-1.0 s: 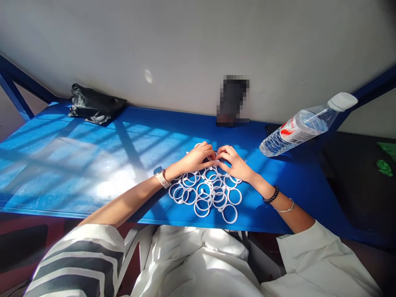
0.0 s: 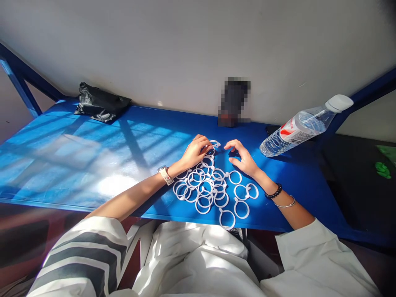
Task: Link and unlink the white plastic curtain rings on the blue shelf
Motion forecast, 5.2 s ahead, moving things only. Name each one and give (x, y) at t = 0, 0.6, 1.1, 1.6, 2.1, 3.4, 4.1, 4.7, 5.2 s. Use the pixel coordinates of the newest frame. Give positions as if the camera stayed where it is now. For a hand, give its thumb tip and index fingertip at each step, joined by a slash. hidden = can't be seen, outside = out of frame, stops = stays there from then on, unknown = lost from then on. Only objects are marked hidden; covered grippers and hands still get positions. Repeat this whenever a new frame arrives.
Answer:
white plastic curtain ring: hidden (215, 156) (222, 161) (227, 163) (228, 150) stops
white plastic curtain ring: hidden hidden hidden hidden hidden (232, 162) (235, 153) stops
white plastic curtain ring: hidden hidden (195, 154) (195, 154) (195, 154) (195, 154) (195, 152) (186, 156) (211, 164)
left hand: (213, 146)/(212, 150) (213, 154)/(212, 156) (226, 164)/(213, 168) (227, 162)/(214, 169) (223, 165)/(224, 159) (225, 164)/(221, 172) (200, 151)/(196, 149) (186, 152)/(188, 151) (207, 160)/(206, 158)
right hand: (229, 158)/(224, 151) (220, 163)/(213, 155) (219, 162)/(228, 168) (227, 156)/(235, 166) (230, 148)/(232, 154) (234, 153)/(243, 167) (232, 149)/(231, 154) (230, 155)/(225, 160) (217, 167)/(216, 167)

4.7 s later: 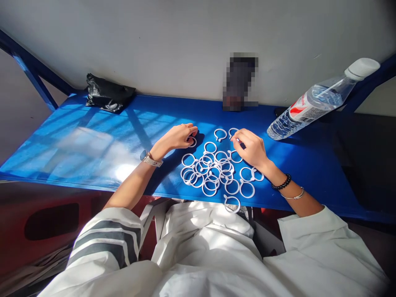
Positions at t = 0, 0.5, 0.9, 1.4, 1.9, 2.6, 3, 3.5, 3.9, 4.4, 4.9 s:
white plastic curtain ring: (191, 141) (216, 146) (224, 142) (226, 150) (226, 147) (208, 127) (207, 130) stops
white plastic curtain ring: hidden hidden hidden hidden hidden (235, 156) (235, 156) (227, 154) (224, 153) (216, 135) (200, 126)
left hand: (191, 138)/(193, 137) (212, 143)/(211, 142) (225, 145)/(219, 147) (230, 149)/(223, 154) (222, 147)/(220, 156) (208, 135)/(210, 137) (206, 134)/(212, 133) (226, 150)/(224, 154) (226, 153)/(220, 161) (217, 135)/(214, 141) (207, 134)/(211, 131)
right hand: (234, 138)/(230, 143) (222, 150)/(221, 150) (230, 141)/(229, 153) (223, 143)/(230, 156) (239, 144)/(239, 157) (224, 197)/(217, 193) unknown

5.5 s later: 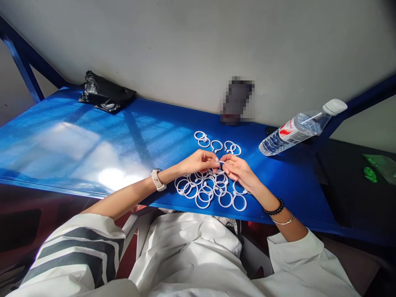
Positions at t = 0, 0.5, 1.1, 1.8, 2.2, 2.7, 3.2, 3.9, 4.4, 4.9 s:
white plastic curtain ring: (220, 163) (222, 168) (213, 152) (204, 136) (204, 136) (204, 136) (204, 136) hidden hidden hidden
white plastic curtain ring: hidden hidden hidden (217, 168) (220, 173) (220, 175) (211, 144) (208, 136) stops
white plastic curtain ring: (206, 157) (206, 157) (206, 157) (206, 157) (206, 157) (206, 157) (206, 157) (206, 158) (208, 149) (220, 170)
left hand: (225, 167)/(218, 169) (225, 167)/(216, 173) (218, 151)/(213, 160) (218, 164)/(221, 162) (223, 169)/(208, 177) (224, 167)/(206, 176) (212, 144)/(208, 152) (197, 155)/(206, 157) (206, 152)/(205, 154) (224, 170)/(216, 175)
right hand: (222, 162)/(221, 162) (228, 169)/(231, 178) (230, 158)/(224, 160) (218, 168)/(217, 170) (221, 173)/(219, 179) (225, 176)/(225, 182) (228, 159)/(223, 153) (199, 204)/(198, 202) (218, 167)/(211, 162) (224, 168)/(226, 180)

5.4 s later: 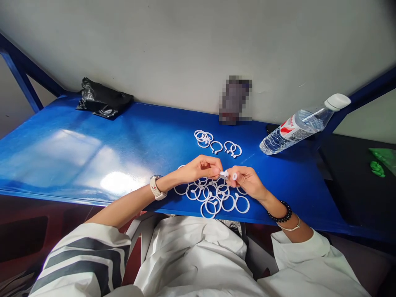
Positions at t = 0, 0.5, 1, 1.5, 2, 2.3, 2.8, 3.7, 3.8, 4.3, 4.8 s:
white plastic curtain ring: (227, 175) (214, 145) (213, 145) (214, 143) (214, 143) (214, 143) hidden hidden hidden hidden hidden
white plastic curtain ring: hidden (245, 186) (236, 179) (229, 172) (223, 181) (230, 188) (216, 150) hidden hidden hidden hidden
white plastic curtain ring: (251, 187) (251, 187) (251, 187) (251, 187) (251, 187) (251, 187) (251, 187) (229, 167) (228, 168) (224, 174) (229, 184)
left hand: (222, 168)/(215, 174) (210, 156)/(217, 151) (211, 158)/(218, 151) (224, 179)/(222, 175) (227, 182)/(216, 187) (231, 188)/(214, 194) (215, 156)/(215, 159) (226, 168)/(223, 167) (228, 169)/(225, 170) (229, 177)/(220, 181) (229, 185)/(222, 193)
right hand: (235, 171)/(232, 181) (248, 182)/(242, 176) (235, 174)/(243, 178) (226, 170)/(228, 172) (222, 175)/(225, 180) (231, 178)/(241, 191) (236, 169)/(229, 163) (231, 161)/(226, 160) (229, 162)/(224, 163) (227, 170)/(228, 177) (237, 180)/(238, 185)

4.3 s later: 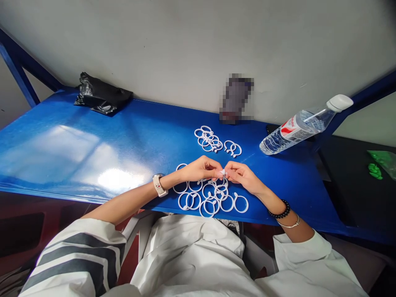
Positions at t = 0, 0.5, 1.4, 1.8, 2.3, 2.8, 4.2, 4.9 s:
white plastic curtain ring: (223, 173) (228, 184) (232, 153) (230, 154) (230, 154) (230, 154) (230, 154) hidden
white plastic curtain ring: (241, 204) (241, 204) (241, 204) (241, 204) (232, 183) (226, 177) (225, 172) (230, 151)
left hand: (228, 176)/(220, 181) (228, 185)/(221, 192) (222, 187)/(221, 180) (217, 169)/(215, 169) (217, 170)/(213, 172) (222, 174)/(218, 172) (225, 166)/(215, 177) (218, 170)/(215, 171)
right hand: (227, 170)/(227, 177) (237, 180)/(237, 185) (234, 154)/(229, 152) (233, 192)/(236, 185) (228, 176)/(231, 178) (225, 172)/(225, 174) (233, 168)/(235, 179) (234, 154)/(229, 151)

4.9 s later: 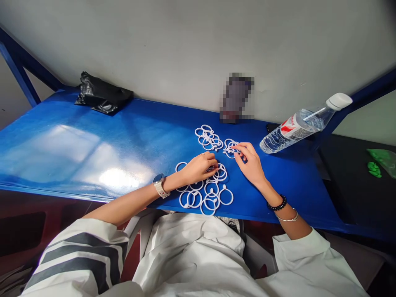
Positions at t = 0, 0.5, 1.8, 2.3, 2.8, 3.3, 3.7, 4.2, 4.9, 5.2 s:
white plastic curtain ring: (219, 172) (217, 170) (229, 176) (236, 147) (238, 146) (238, 141) stops
white plastic curtain ring: hidden hidden hidden (219, 171) (219, 170) (216, 157) (217, 160) (220, 171) (229, 184) (219, 158)
white plastic curtain ring: (226, 196) (226, 196) (226, 196) (226, 196) (226, 196) (226, 195) (237, 163) stops
left hand: (219, 168)/(215, 169) (217, 169)/(215, 170) (227, 173)/(221, 179) (221, 161)/(222, 159) (215, 173)/(213, 172) (215, 163)/(213, 165) (215, 163)/(217, 162) (222, 171)/(219, 173) (227, 188)/(217, 191) (220, 159)/(219, 164)
right hand: (235, 153)/(229, 150) (219, 171)/(222, 174) (237, 181)/(237, 187) (239, 150)/(235, 154) (236, 152)/(231, 146) (222, 190)/(220, 188) (238, 158)/(235, 159) (220, 169)/(221, 175) (236, 186)/(238, 196) (234, 157)/(232, 161)

